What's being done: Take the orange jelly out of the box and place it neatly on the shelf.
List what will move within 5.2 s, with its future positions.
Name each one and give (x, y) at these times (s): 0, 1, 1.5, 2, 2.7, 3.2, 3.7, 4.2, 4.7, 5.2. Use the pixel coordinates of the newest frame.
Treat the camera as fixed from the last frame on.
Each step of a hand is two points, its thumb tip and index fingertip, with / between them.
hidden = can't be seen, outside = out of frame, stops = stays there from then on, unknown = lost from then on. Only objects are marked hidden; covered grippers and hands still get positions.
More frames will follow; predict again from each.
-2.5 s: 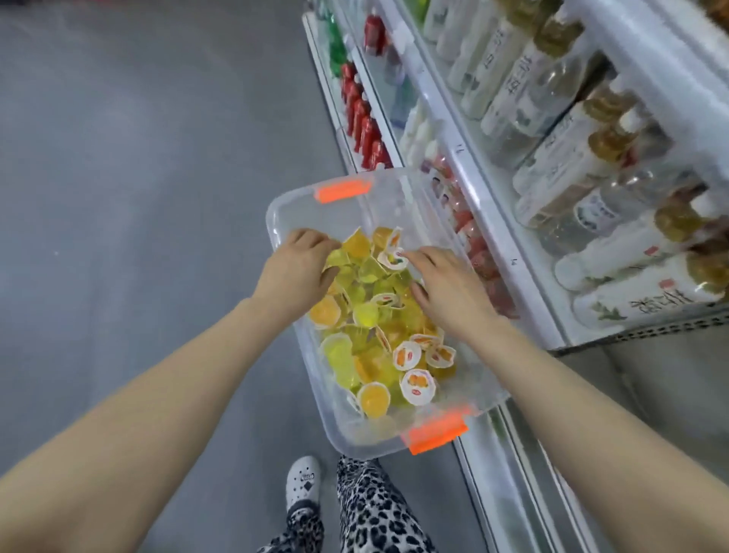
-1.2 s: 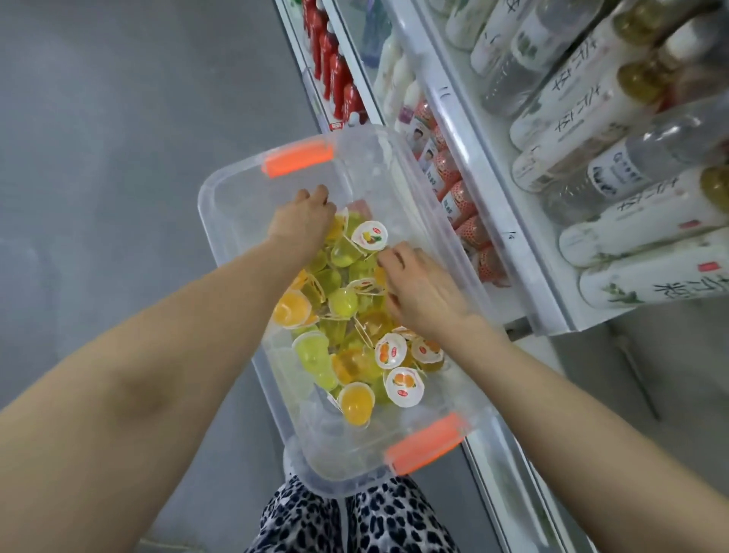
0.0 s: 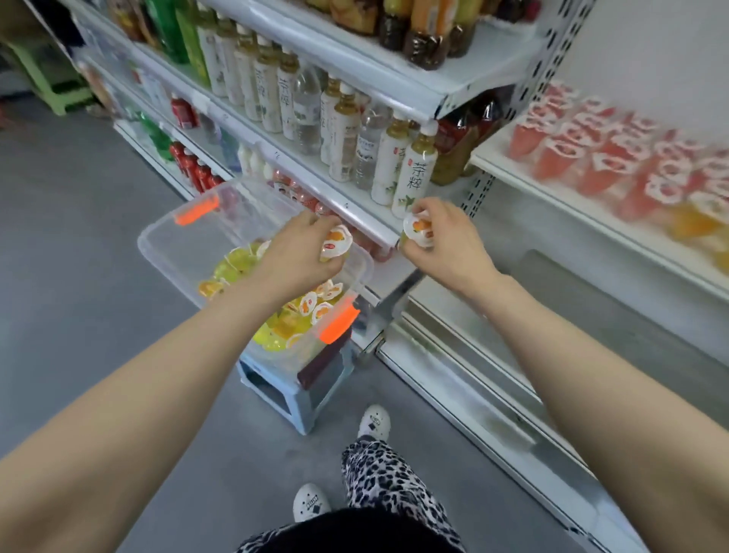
orange jelly cup: (418, 230) outside outside outside stops
orange jelly cup: (336, 242) outside outside outside outside outside stops
left hand: (340, 258)/(336, 223) outside outside outside outside outside outside (370, 225)/(361, 200) (246, 279)/(240, 263) (249, 279)/(244, 266)
right hand: (407, 244)/(416, 216) outside outside outside outside outside outside (451, 236)/(450, 208) (321, 278)/(308, 255) (307, 285)/(302, 279)

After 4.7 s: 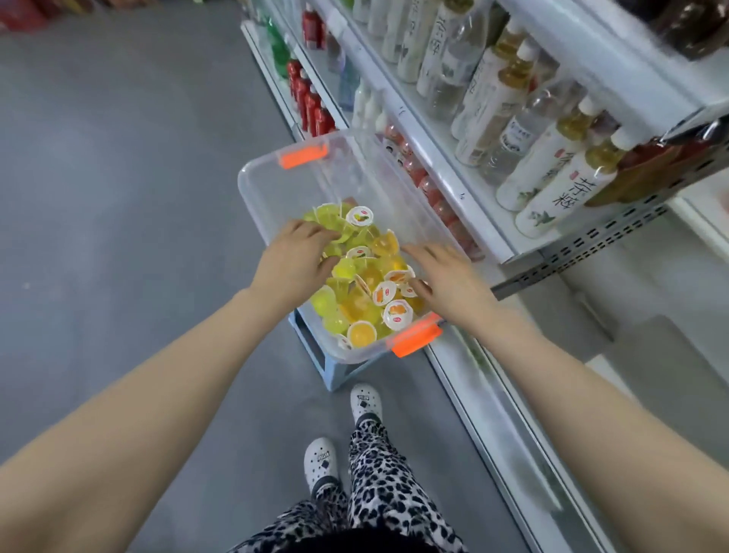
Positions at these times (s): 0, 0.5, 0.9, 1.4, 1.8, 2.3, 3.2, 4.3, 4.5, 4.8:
orange jelly cup: (399, 277) (390, 277) (395, 264) (417, 256) (417, 256) (427, 265) outside outside outside outside
orange jelly cup: hidden hidden hidden (370, 276) (371, 277) (351, 252) outside outside outside outside
left hand: (334, 258)/(333, 237) (334, 252)/(333, 235) (333, 253)/(332, 236) (373, 278)/(358, 264) (376, 281)/(358, 269) (354, 274)/(355, 236) outside outside outside outside
right hand: (413, 282)/(406, 250) (388, 272)/(384, 262) (395, 278)/(393, 257) (420, 270)/(417, 242) (418, 268)/(417, 239) (423, 282)/(425, 249) outside outside outside outside

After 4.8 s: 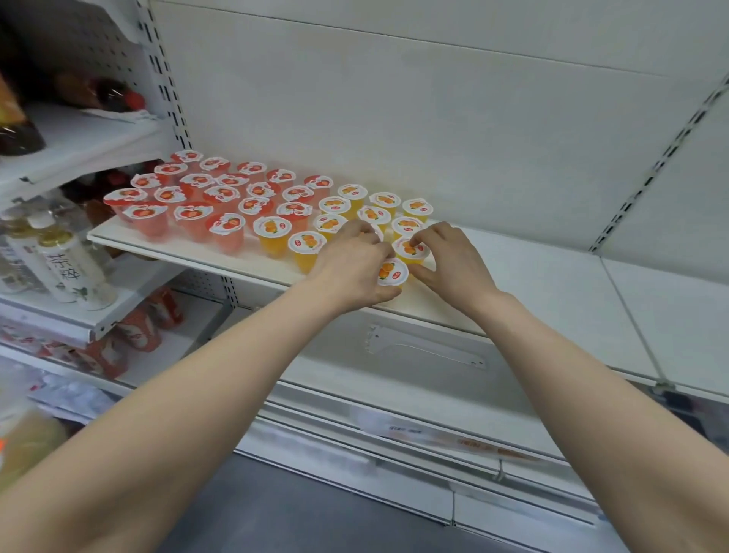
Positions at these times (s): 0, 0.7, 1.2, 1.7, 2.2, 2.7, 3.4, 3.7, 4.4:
left hand: (401, 284)/(388, 252) (388, 259)/(370, 231) (133, 261)/(130, 227) outside outside outside outside outside outside
right hand: (409, 266)/(415, 247) (430, 248)/(422, 225) (238, 250)/(238, 222) outside outside outside outside outside outside

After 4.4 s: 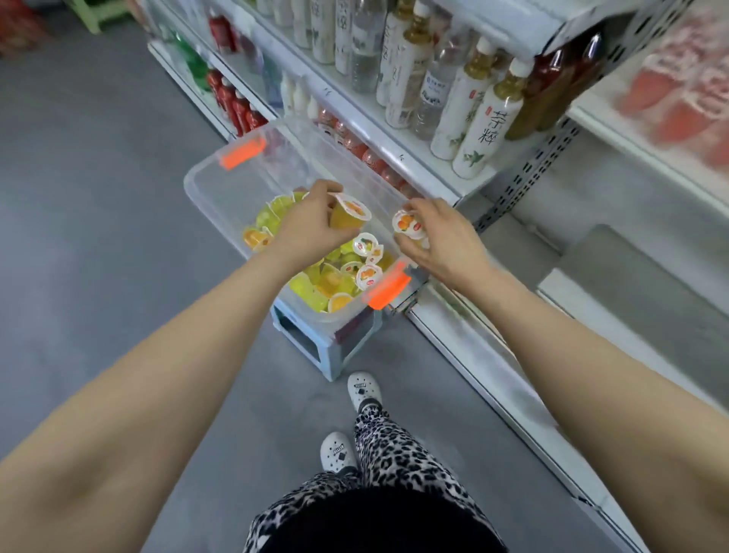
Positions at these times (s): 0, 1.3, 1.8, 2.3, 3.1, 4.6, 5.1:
orange jelly cup: (409, 225) outside outside outside outside stops
orange jelly cup: (349, 212) outside outside outside outside hidden hidden
left hand: (360, 230)/(342, 192) outside outside outside outside (409, 217)/(403, 182) (309, 256)/(303, 235)
right hand: (398, 237)/(407, 209) outside outside outside outside (542, 252)/(544, 217) (380, 248)/(372, 234)

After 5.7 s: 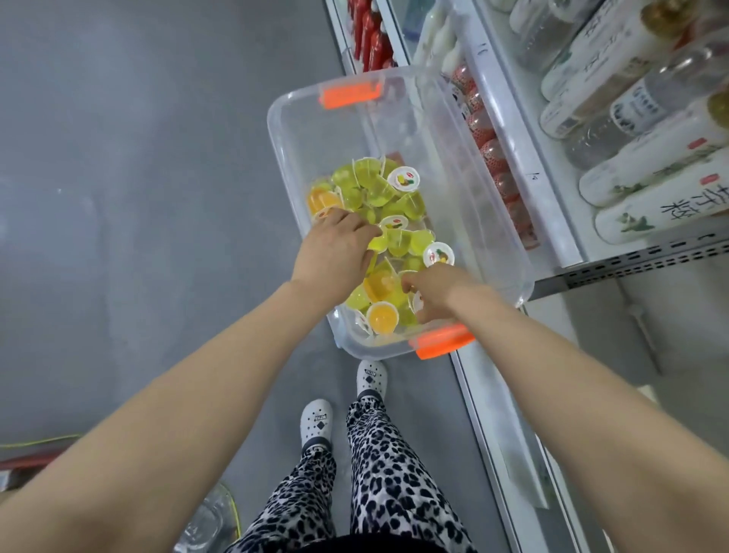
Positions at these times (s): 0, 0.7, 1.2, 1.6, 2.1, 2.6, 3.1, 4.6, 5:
orange jelly cup: (417, 302) (456, 261) (471, 251) (550, 294) outside hidden outside outside outside
orange jelly cup: (383, 286) (383, 288) (399, 264) (425, 269) (709, 421) outside outside outside outside
left hand: (367, 252)/(372, 235) (380, 298)/(375, 276) (399, 284)/(397, 250) (425, 299)/(428, 251) (723, 505)/outside outside unknown
right hand: (422, 314)/(406, 286) (450, 276)/(451, 245) (455, 271)/(470, 232) (525, 304)/(548, 263) outside unknown

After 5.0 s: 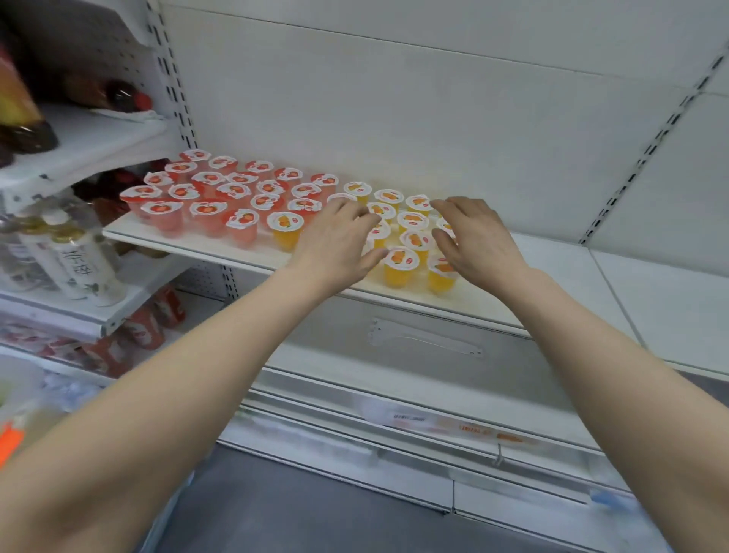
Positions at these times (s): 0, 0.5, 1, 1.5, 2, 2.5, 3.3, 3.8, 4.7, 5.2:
orange jelly cup: outside outside outside (7, 431) outside outside outside (77, 305) (500, 217) (498, 231)
orange jelly cup: outside outside outside outside outside outside outside outside (406, 206) (457, 198)
left hand: (387, 248)/(374, 217) (66, 297)/(56, 262) outside outside outside outside outside outside (419, 224)/(409, 192) (468, 214)/(452, 188)
right hand: (439, 232)/(438, 207) (187, 280)/(187, 245) outside (3, 428)/outside outside outside outside (53, 326)/(70, 289) (482, 221)/(505, 207) (489, 234)/(498, 223)

